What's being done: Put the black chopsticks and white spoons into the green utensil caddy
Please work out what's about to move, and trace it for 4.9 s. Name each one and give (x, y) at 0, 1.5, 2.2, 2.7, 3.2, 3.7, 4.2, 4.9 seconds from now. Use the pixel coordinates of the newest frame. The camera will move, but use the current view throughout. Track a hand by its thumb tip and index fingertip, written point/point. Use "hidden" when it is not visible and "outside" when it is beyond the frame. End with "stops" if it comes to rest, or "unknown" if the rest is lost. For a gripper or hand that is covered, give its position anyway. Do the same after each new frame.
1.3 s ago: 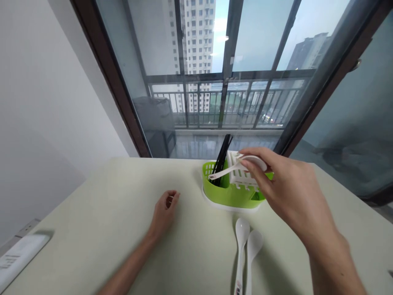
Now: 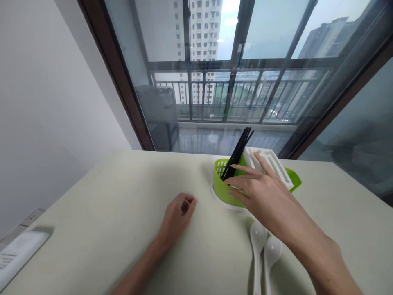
white plastic spoon: (257, 252) (255, 257) (218, 232) (214, 228) (212, 220) (254, 165) (242, 161) (222, 172)
left hand: (195, 200)/(195, 205) (244, 252)/(241, 231) (212, 232)/(212, 235) (214, 225)/(214, 246) (209, 225)/(209, 239) (199, 206)/(218, 219) (199, 201)/(216, 219) (207, 209)/(222, 228)
right hand: (231, 187)/(227, 191) (244, 200)/(232, 190) (257, 191)/(246, 182) (228, 218)/(218, 203) (219, 211)/(221, 220) (270, 162)/(260, 158) (253, 155)/(249, 151) (228, 171)/(221, 173)

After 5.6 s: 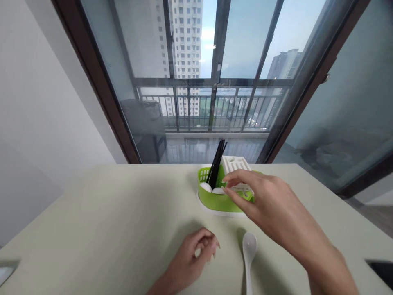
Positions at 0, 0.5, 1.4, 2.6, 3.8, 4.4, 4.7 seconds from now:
white plastic spoon: (218, 191) (218, 191) (218, 191) (218, 191) (218, 191) (229, 186) (245, 179)
white plastic spoon: (206, 188) (206, 188) (206, 188) (206, 188) (206, 188) (215, 184) (233, 176)
white plastic spoon: (248, 261) (238, 252) (224, 230) (210, 175) (200, 179) (206, 176) (223, 170)
green utensil caddy: (231, 189) (231, 189) (231, 189) (231, 189) (231, 189) (235, 186) (248, 180)
left hand: (216, 241)/(216, 253) (229, 278)/(229, 277) (207, 248)/(209, 275) (208, 225)/(227, 241) (200, 223)/(204, 235) (201, 226)/(205, 237) (202, 225)/(207, 236)
right hand: (231, 188)/(225, 185) (228, 185)/(224, 187) (226, 236)/(211, 210) (208, 182)/(205, 178) (223, 228)/(232, 249) (251, 203)/(252, 197) (264, 195)/(265, 190)

